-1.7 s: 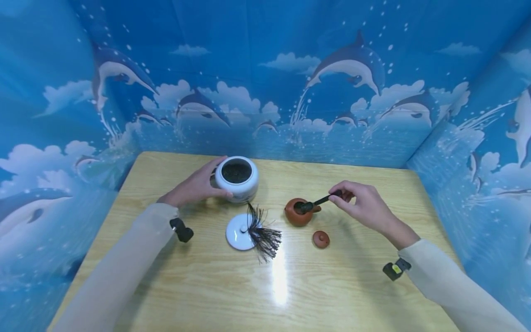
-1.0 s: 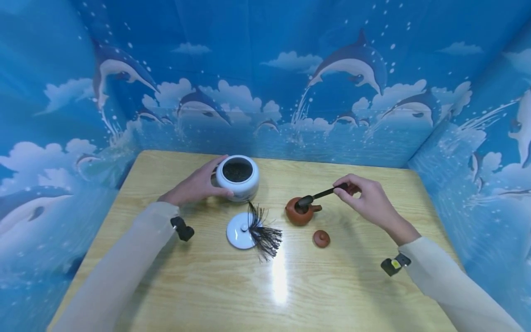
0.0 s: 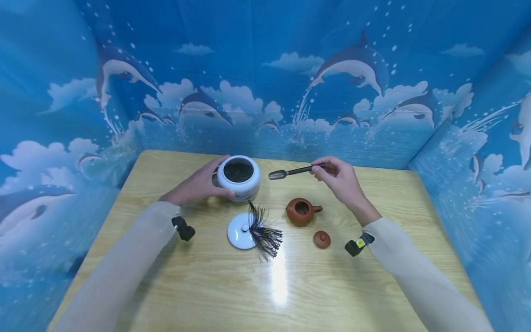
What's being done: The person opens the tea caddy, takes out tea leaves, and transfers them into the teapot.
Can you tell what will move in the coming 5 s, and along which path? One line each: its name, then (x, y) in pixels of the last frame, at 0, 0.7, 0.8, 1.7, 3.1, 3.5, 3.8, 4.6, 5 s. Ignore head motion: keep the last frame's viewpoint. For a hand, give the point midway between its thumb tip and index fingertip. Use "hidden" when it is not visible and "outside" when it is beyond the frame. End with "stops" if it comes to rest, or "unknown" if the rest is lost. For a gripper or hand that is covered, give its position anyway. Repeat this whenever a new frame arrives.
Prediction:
dark wooden tea scoop: (297, 171) (273, 164) (270, 163) (256, 162) (253, 165) (255, 165) (257, 164) (265, 162) (276, 160)
right hand: (312, 166) (286, 159) (282, 159) (258, 161) (254, 164) (260, 161) (264, 160) (276, 156) (290, 154)

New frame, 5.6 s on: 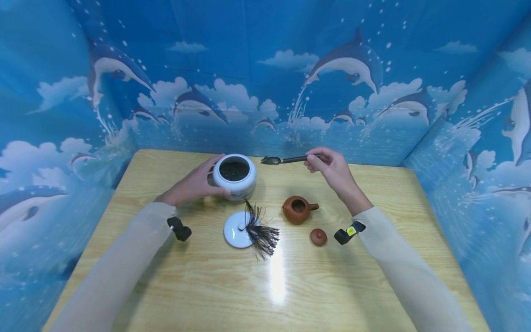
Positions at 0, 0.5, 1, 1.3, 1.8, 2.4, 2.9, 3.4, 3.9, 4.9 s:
dark wooden tea scoop: (291, 160) (307, 167) (314, 177) (317, 184) (324, 195) (324, 202) (322, 201) (319, 199) stops
right hand: (306, 155) (321, 163) (329, 173) (332, 180) (338, 193) (338, 198) (333, 195) stops

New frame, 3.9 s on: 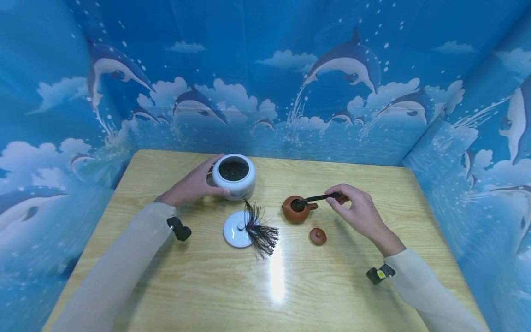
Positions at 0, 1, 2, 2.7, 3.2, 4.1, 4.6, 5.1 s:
dark wooden tea scoop: (317, 197) (317, 197) (336, 183) (353, 181) (357, 185) (355, 188) stops
right hand: (326, 197) (328, 196) (349, 183) (366, 183) (369, 188) (367, 194) (366, 199) (365, 200)

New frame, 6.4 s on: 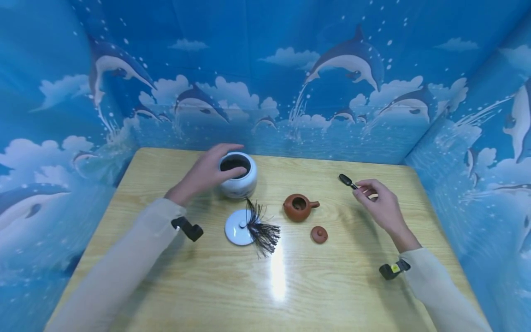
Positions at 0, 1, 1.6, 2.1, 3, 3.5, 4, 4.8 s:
small brown clay teapot lid: (319, 234) (319, 234) (319, 234) (318, 234) (317, 228) (314, 207) (304, 203) (299, 203)
left hand: (245, 158) (287, 173) (295, 194) (293, 205) stops
right hand: (355, 187) (326, 212) (317, 231) (317, 235) (319, 227) (315, 207) (304, 202) (298, 202)

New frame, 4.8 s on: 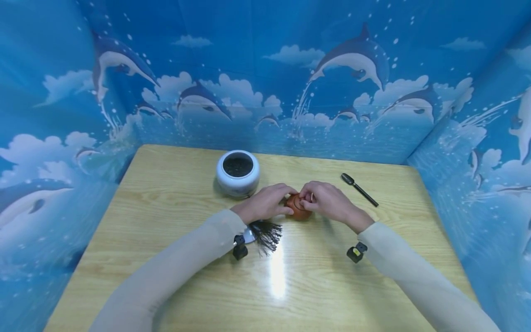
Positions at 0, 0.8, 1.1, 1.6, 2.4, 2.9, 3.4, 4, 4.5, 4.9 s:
white caddy lid with tassel: (249, 234) (249, 234) (249, 234) (249, 234) (249, 234) (249, 234) (244, 221) (241, 221) (242, 200) (243, 190)
left hand: (296, 203) (294, 196) (291, 184) (269, 163) (233, 159) (229, 167) stops
right hand: (300, 201) (303, 187) (305, 176) (293, 175) (258, 197) (245, 218) (245, 224) (245, 223) (250, 203) (255, 190)

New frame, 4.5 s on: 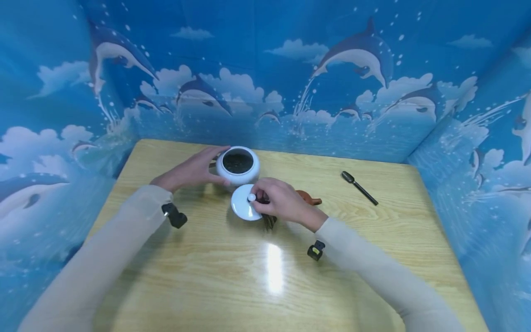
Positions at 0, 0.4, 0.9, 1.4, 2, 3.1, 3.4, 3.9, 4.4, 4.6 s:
white caddy lid with tassel: (248, 202) (252, 190) (249, 168) (245, 158) (239, 158) stops
right hand: (251, 201) (255, 187) (252, 165) (247, 153) (238, 153) (231, 155) stops

